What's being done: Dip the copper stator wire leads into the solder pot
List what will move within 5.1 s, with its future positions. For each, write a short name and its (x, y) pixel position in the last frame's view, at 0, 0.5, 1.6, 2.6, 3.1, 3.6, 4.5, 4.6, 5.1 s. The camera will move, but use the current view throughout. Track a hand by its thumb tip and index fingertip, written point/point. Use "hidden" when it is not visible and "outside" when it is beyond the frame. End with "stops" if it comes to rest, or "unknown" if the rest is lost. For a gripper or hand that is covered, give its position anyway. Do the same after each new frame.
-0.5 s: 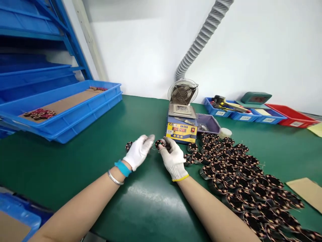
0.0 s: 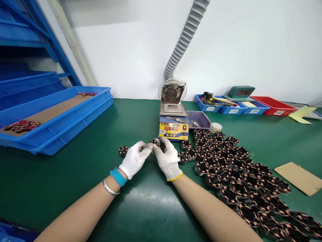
black copper-wound stator: (155, 143) (155, 143) (171, 97) (158, 125) (157, 140) (177, 96) (173, 100) (174, 99) (168, 120)
left hand: (150, 146)/(147, 150) (132, 137)/(136, 142) (159, 159)/(156, 147) (158, 151)/(151, 138) (160, 153)/(150, 137) (163, 163)/(160, 146) stops
right hand: (154, 145)/(156, 137) (153, 143)/(157, 135) (172, 101)/(172, 95) (152, 126)/(158, 116) (155, 134)/(157, 134) (171, 100)/(174, 96) (170, 103)/(172, 99) (170, 103)/(172, 100) (164, 121)/(162, 120)

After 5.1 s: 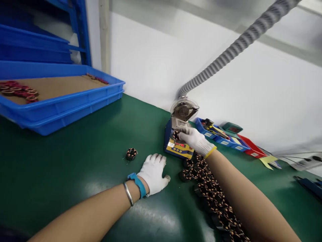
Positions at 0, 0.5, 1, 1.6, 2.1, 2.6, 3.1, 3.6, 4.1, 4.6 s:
black copper-wound stator: (177, 135) (167, 150) (181, 164) stops
black copper-wound stator: (131, 154) (139, 154) (146, 155) (145, 156) (154, 155) (157, 152) (159, 151) (161, 152) (161, 152) (166, 151)
left hand: (168, 176)/(165, 160) (143, 158)/(133, 152) (148, 161)/(145, 159) (149, 162)/(145, 157) (153, 158)/(154, 147) (152, 147)/(147, 150) (149, 140)/(144, 148) (156, 150)/(150, 155) (159, 148)/(151, 152) (163, 155)/(155, 159)
right hand: (176, 136)/(173, 134) (165, 157)/(166, 150) (150, 159)/(147, 150) (154, 158)/(151, 153) (152, 155)/(153, 147) (155, 153)/(158, 146) (157, 152)/(159, 145) (157, 153)/(159, 145) (157, 153)/(160, 145) (161, 151)/(163, 145)

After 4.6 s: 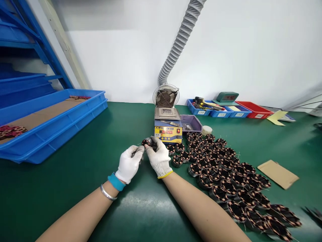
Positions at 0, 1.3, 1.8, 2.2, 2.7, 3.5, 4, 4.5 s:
black copper-wound stator: (147, 143) (170, 100) (172, 100) (173, 128) (160, 173) (171, 144) (173, 105) (174, 103)
left hand: (143, 147)/(140, 154) (153, 159)/(150, 150) (153, 159)/(150, 151) (153, 158)/(149, 150) (168, 182)/(162, 160) (159, 166)/(159, 152) (160, 170)/(162, 161) (161, 169)/(162, 161)
right hand: (146, 145)/(150, 137) (170, 106)/(170, 101) (169, 105)/(172, 100) (174, 130)/(171, 126) (162, 170)/(165, 167) (169, 146)/(169, 141) (170, 106)/(171, 105) (170, 105)/(172, 103)

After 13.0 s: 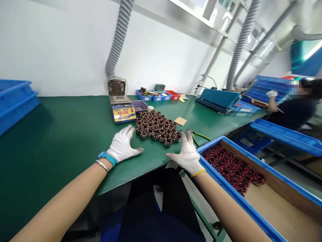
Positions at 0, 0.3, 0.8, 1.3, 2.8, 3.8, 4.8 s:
bunch of copper-wound stators: (169, 137) (165, 137) (164, 138) (162, 138) (163, 140) (208, 141) (268, 204)
left hand: (142, 148)/(133, 128) (166, 148)/(157, 127) (165, 147)/(159, 130) (162, 147)/(158, 128) (162, 148)/(161, 133) unknown
right hand: (168, 152)/(181, 132) (166, 150)/(172, 129) (165, 151)/(167, 131) (163, 150)/(164, 132) (162, 148)/(168, 140) (202, 148)/(207, 142) (259, 212)/(274, 213)

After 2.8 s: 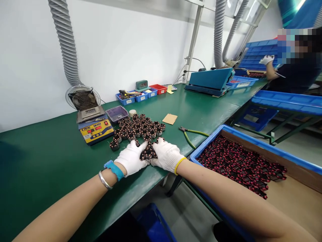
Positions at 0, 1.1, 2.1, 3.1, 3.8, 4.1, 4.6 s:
bunch of copper-wound stators: (148, 150) (200, 142) (295, 205) (285, 190) (298, 209) (276, 201) (277, 196)
right hand: (149, 160)/(155, 148) (195, 153)/(201, 142) (286, 217)/(305, 214) (286, 194)/(281, 176) (301, 218)/(282, 192) (273, 209)/(265, 190) (280, 199)/(273, 190)

